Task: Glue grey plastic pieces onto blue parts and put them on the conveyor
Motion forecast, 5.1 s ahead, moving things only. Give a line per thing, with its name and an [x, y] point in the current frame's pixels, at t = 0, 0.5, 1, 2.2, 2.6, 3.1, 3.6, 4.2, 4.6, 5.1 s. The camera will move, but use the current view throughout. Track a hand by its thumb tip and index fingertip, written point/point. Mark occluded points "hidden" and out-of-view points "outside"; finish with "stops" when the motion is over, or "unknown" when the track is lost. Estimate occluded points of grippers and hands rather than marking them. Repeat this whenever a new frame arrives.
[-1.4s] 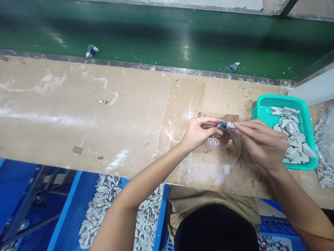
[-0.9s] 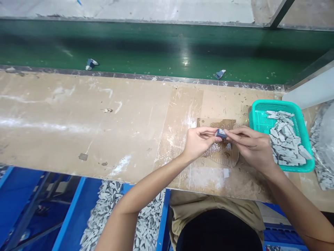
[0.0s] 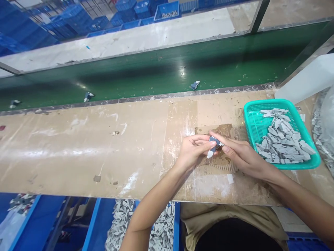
blue plastic part with grey tip: [214, 144] [209, 139] [169, 96] [141, 89] stops
blue plastic part with grey tip: [195, 85] [195, 85] [195, 85] [211, 108] [213, 128] [199, 143] [194, 143] [207, 147] [213, 156] [195, 144]
small grey plastic piece: [213, 138] [208, 134] [168, 92] [144, 88] stops
small grey plastic piece: hidden hidden hidden hidden hidden [268, 136] [229, 133] [227, 136] [228, 137] [233, 134]
left hand: [219, 144]/[214, 142] [217, 139]/[214, 141] [171, 94]/[169, 94] [186, 100]/[198, 101] [200, 120]/[207, 110] [206, 126]/[217, 119] [210, 131]/[217, 120] [227, 143]/[228, 138] [227, 145]/[229, 142] [212, 128]/[210, 125]
right hand: [222, 149]/[209, 132] [215, 150]/[208, 130] [261, 118]/[259, 106] [257, 150]/[249, 147] [260, 149]/[251, 145] [266, 139]/[259, 135] [230, 137]/[226, 129] [228, 140]/[228, 133] [229, 138]/[230, 134] [233, 134]/[231, 126]

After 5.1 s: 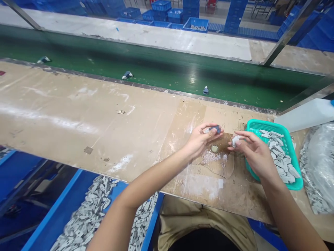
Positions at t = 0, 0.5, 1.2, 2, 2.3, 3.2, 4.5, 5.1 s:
blue plastic part with grey tip: [216, 130] [206, 126] [191, 134] [200, 125] [207, 126] [223, 136] [124, 83] [124, 83]
blue plastic part with grey tip: [206, 90] [206, 90] [206, 90] [206, 90] [206, 90] [206, 90] hidden [174, 91]
small grey plastic piece: [235, 141] [222, 144] [214, 148] [216, 145] [221, 143] [223, 139] [121, 82] [121, 82]
left hand: [220, 130]/[217, 128] [213, 122]/[214, 124] [215, 125]/[214, 124] [212, 123]/[210, 120] [217, 130]/[214, 126] [224, 145]/[223, 139] [150, 76]/[144, 72] [175, 94]/[169, 88]
right hand: [236, 140]/[235, 134] [223, 148]/[220, 143] [220, 151]/[214, 149] [225, 150]/[216, 144] [229, 148]/[222, 141] [228, 147]/[221, 140] [237, 143]/[234, 131] [283, 130]/[285, 121]

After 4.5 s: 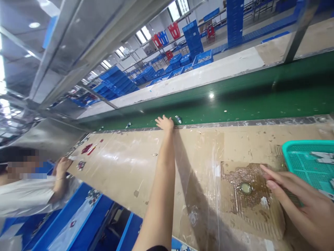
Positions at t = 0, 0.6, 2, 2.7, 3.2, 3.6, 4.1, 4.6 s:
blue plastic part with grey tip: hidden [188, 129] [229, 202] [209, 175] [210, 174] [209, 170] [212, 181] [218, 199]
small grey plastic piece: hidden hidden [252, 182] [242, 186] [240, 187] [239, 185] [256, 180] [247, 189]
left hand: [171, 119]/[166, 117] [190, 131]/[185, 126] [244, 193]/[245, 179] [225, 169]/[223, 157] [226, 166]/[223, 156] [223, 164]/[221, 156] [235, 177]/[232, 168] [251, 202]/[247, 187]
right hand: [271, 187]/[262, 169] outside [255, 191]/[257, 180] [250, 195]/[244, 191] [250, 194]/[240, 191] [255, 191]/[239, 183] [264, 187]/[255, 179] [263, 196]/[245, 189]

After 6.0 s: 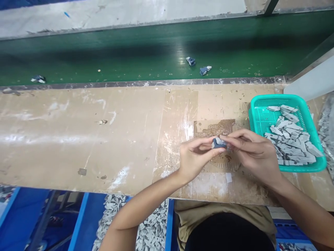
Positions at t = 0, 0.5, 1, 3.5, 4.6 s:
blue plastic part with grey tip: [219, 144] [222, 146] [223, 140] [49, 90] [49, 90]
blue plastic part with grey tip: [191, 61] [191, 61] [191, 61] [139, 56] hidden
blue plastic part with grey tip: [205, 70] [205, 70] [205, 70] hidden [216, 98]
small grey plastic piece: [220, 140] [224, 142] [223, 137] [52, 87] [52, 87]
left hand: [225, 153]/[220, 140] [225, 155]/[220, 139] [223, 149]/[216, 136] [147, 59]/[150, 54] [227, 105]/[223, 92]
right hand: [233, 143]/[218, 139] [239, 149]/[225, 143] [234, 148]/[215, 141] [276, 126]/[279, 112] [273, 127]/[268, 127]

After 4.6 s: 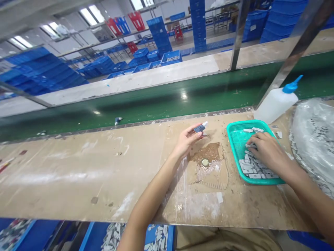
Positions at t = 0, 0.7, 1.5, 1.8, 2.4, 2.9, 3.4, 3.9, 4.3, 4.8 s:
blue plastic part with grey tip: hidden [187, 141] [193, 137] [192, 138] [203, 153] [205, 156] [205, 155] [195, 148] [176, 121] [168, 108]
blue plastic part with grey tip: [200, 128] [199, 135] stops
small grey plastic piece: hidden [209, 157] [208, 154] [205, 158] [212, 150] [210, 153] [208, 152] [194, 142] [177, 118] [170, 108]
left hand: [202, 133]/[201, 124] [181, 138]/[186, 138] [188, 142]/[191, 140] [188, 143]/[190, 139] [203, 159]/[202, 149] [207, 164]/[204, 152] [206, 161]/[204, 152] [193, 152]/[194, 142] [180, 120]/[176, 116] [168, 108]/[164, 107]
right hand: [250, 145]/[247, 145] [207, 162]/[205, 158] [208, 161]/[201, 158] [209, 162]/[199, 159] [214, 155]/[205, 151] [213, 159]/[202, 153] [211, 159]/[199, 155] [246, 138]/[241, 130] [257, 149]/[249, 146] [243, 160]/[240, 165]

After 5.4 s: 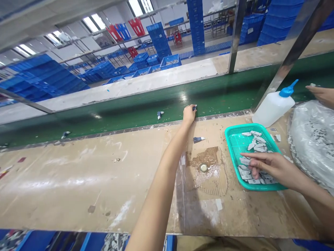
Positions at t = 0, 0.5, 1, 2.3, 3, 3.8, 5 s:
blue plastic part with grey tip: [194, 107] [161, 151] [161, 159] [179, 152] [203, 165] [202, 166] [194, 175]
small grey plastic piece: hidden [209, 165] [201, 167] [198, 168] [203, 162] [200, 162] [196, 167]
left hand: [197, 111]/[196, 106] [174, 128]/[180, 137] [175, 141]/[182, 139] [188, 153]/[187, 145] [204, 169]/[202, 162] [205, 167]/[201, 165] [199, 177]/[195, 172]
right hand: [250, 162]/[238, 156] [211, 168]/[207, 168] [206, 170]/[203, 169] [210, 169]/[200, 167] [213, 167]/[200, 162] [210, 165]/[197, 165] [202, 175]/[188, 162]

